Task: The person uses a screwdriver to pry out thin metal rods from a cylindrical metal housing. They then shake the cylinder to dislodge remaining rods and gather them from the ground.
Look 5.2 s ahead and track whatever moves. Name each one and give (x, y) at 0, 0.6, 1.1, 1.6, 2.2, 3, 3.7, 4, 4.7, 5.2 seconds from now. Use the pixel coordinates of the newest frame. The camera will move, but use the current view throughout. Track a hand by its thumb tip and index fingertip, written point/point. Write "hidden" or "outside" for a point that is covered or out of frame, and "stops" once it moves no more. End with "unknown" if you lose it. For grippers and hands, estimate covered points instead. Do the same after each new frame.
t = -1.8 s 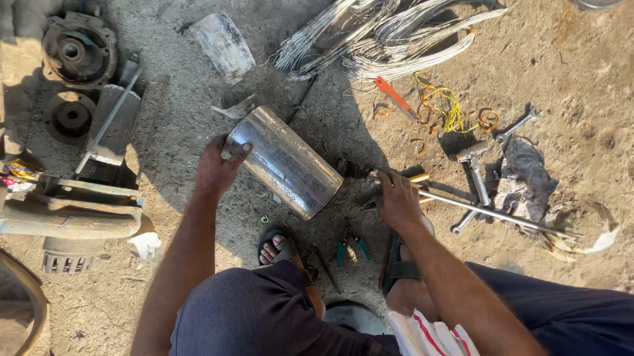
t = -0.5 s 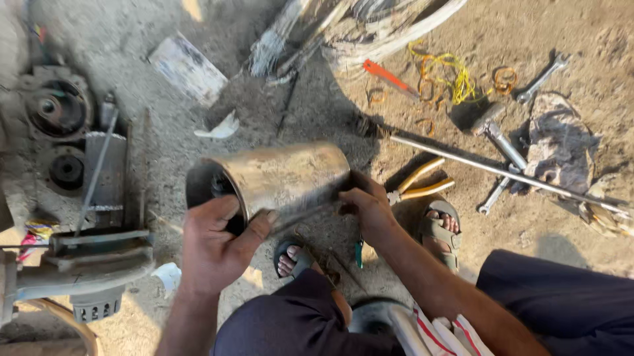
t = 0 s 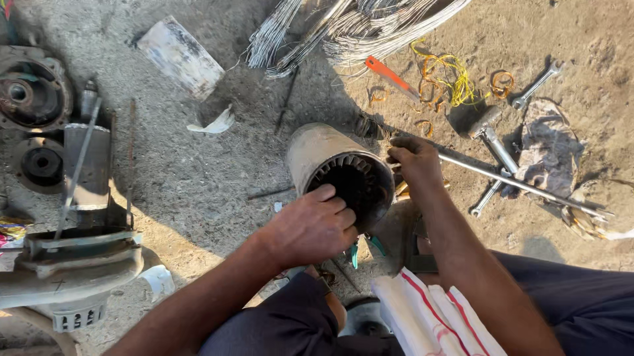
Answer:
cylindrical metal stator housing: (340, 180) (338, 164) (338, 164) (338, 164) (331, 162) (341, 159) (352, 154) (350, 156) (350, 154) (349, 159)
orange hacksaw blade tool: (393, 78) (390, 77) (401, 80) (454, 143) (415, 222) (316, 212) (308, 201) (315, 199) (309, 188) (296, 190)
left hand: (343, 241)/(337, 240) (259, 225)/(235, 190) (301, 230)/(305, 183) (316, 207)/(321, 187) (301, 170)/(297, 140) (296, 167)/(291, 136) (312, 163)/(287, 135) (309, 162)/(291, 138) (311, 167)/(288, 138) (308, 168)/(291, 141)
right hand: (396, 152)/(394, 147) (406, 91)/(418, 73) (411, 97)/(419, 95) (456, 150)/(456, 149) (435, 208)/(440, 202) (338, 195)/(337, 183) (338, 184)/(338, 177) (358, 181)/(340, 175) (360, 169)/(324, 165) (353, 168)/(307, 169)

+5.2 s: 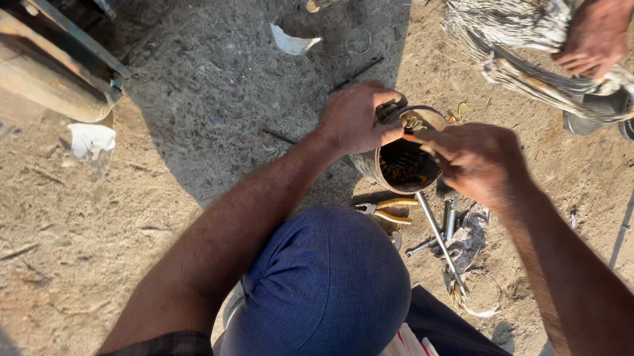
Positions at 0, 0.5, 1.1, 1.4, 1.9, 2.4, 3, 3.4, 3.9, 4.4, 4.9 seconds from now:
cylindrical metal stator housing: (404, 150) (405, 152) (407, 151) (408, 150) (405, 153) (405, 150) (397, 159) (391, 163) (381, 163) (381, 165) (384, 168)
orange hacksaw blade tool: (415, 139) hidden hidden hidden (429, 166) (410, 157) (452, 167) (434, 174) (396, 168) hidden hidden
left hand: (406, 131)/(402, 101) (404, 133)/(400, 100) (407, 134)/(402, 101) (410, 134)/(404, 101) (408, 134)/(404, 103) (403, 137)/(403, 105) (422, 123)/(432, 120) (382, 133)/(385, 123) (373, 135)/(371, 121) (376, 143)/(379, 119) (400, 139)/(385, 122)
right hand: (443, 159)/(416, 132) (444, 181)/(420, 147) (446, 171)/(419, 144) (449, 171)/(432, 142) (451, 172)/(438, 158) (417, 159)/(417, 156) (481, 173)/(475, 161) (449, 188)/(447, 177) (419, 202)/(405, 172) (393, 187)/(390, 174) (411, 201)/(403, 180)

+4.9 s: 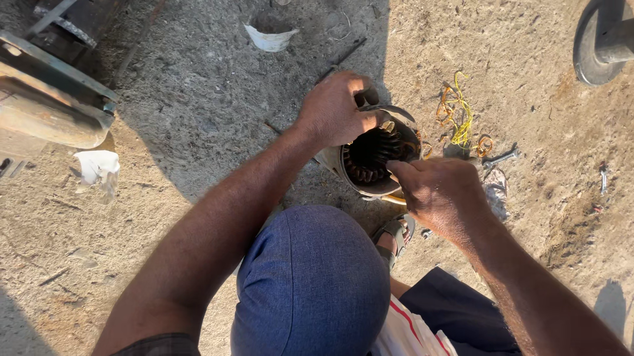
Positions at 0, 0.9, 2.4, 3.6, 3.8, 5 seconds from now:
cylindrical metal stator housing: (374, 151) (384, 144) (385, 135) (377, 150) (388, 153) (392, 133)
orange hacksaw blade tool: hidden (427, 139) (401, 149) (401, 153) (401, 154) (408, 136)
left hand: (383, 120)/(367, 104) (394, 123)/(402, 102) (397, 102)/(379, 91) (400, 113)/(399, 99) (408, 106)/(416, 99) (394, 98)/(377, 73)
right hand: (403, 182)/(391, 162) (451, 165)/(447, 150) (408, 155)/(405, 146) (392, 160)/(395, 155) (418, 156)/(418, 148) (433, 155)/(407, 129)

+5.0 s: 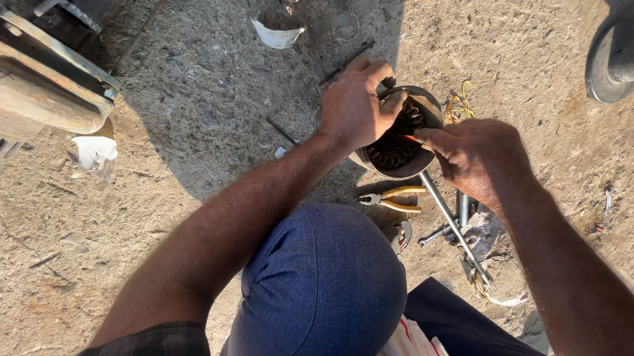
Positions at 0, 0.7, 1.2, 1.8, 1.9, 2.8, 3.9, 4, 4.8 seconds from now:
orange hacksaw blade tool: (414, 138) (410, 136) hidden hidden hidden hidden (405, 139) (413, 152) (433, 166)
left hand: (402, 99)/(386, 73) (400, 102)/(387, 74) (394, 98)/(390, 83) (397, 99)/(391, 82) (402, 98)/(394, 86) (409, 94)/(391, 76) (403, 103)/(385, 81) (404, 100)/(386, 79) (402, 107)/(390, 84)
right hand: (439, 159)/(414, 131) (445, 159)/(417, 132) (438, 159)/(412, 131) (435, 162)/(413, 138) (419, 150)/(410, 143) (432, 162)/(417, 147) (411, 144)/(408, 134) (423, 156)/(421, 145) (394, 150)/(397, 146)

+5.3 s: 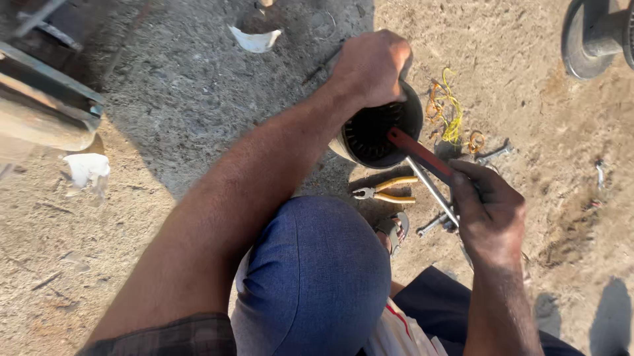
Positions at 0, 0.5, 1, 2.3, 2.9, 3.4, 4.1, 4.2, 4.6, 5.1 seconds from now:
cylindrical metal stator housing: (378, 125) (354, 139) (349, 140) (358, 142) (358, 143) (358, 145) (357, 146) (358, 144) (362, 150) (369, 128)
orange hacksaw blade tool: (426, 157) (395, 157) (362, 146) (396, 163) (391, 162) (391, 164) (391, 166) (394, 162) (401, 174) (415, 161)
left hand: (399, 97)/(395, 68) (348, 106)/(333, 96) (346, 107)/(338, 97) (366, 111)/(341, 88) (366, 111)/(347, 97) (368, 111)/(344, 89) (364, 114)/(344, 97) (363, 114)/(342, 96) (378, 121)/(386, 104) (369, 95)/(351, 94)
right hand: (455, 176)/(451, 165) (423, 180)/(423, 165) (381, 165)/(371, 147) (428, 184)/(420, 167) (411, 182)/(406, 167) (369, 160)/(366, 153) (415, 185)/(411, 168) (423, 184)/(417, 168) (435, 195)/(433, 175) (447, 187)/(447, 171)

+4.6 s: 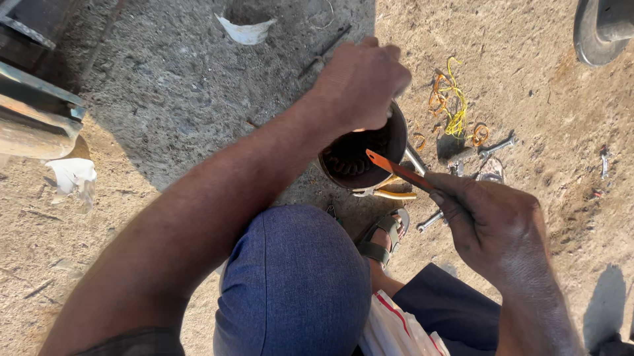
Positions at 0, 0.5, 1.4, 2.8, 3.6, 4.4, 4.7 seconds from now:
cylindrical metal stator housing: (363, 144) (368, 121) (351, 130) (358, 143) (363, 144) (361, 144) (361, 149)
orange hacksaw blade tool: (402, 172) (417, 158) hidden (402, 154) (384, 173) (398, 170) (380, 180)
left hand: (379, 112)/(387, 93) (367, 85)/(347, 86) (341, 95)/(322, 95) (386, 111)/(384, 102) (366, 100)/(354, 98) stops
right hand: (440, 194)/(436, 173) (452, 186)/(452, 169) (357, 146)/(361, 139) (429, 166)/(427, 154) (398, 189)/(385, 161) (430, 197)/(419, 177) (401, 190)/(378, 165)

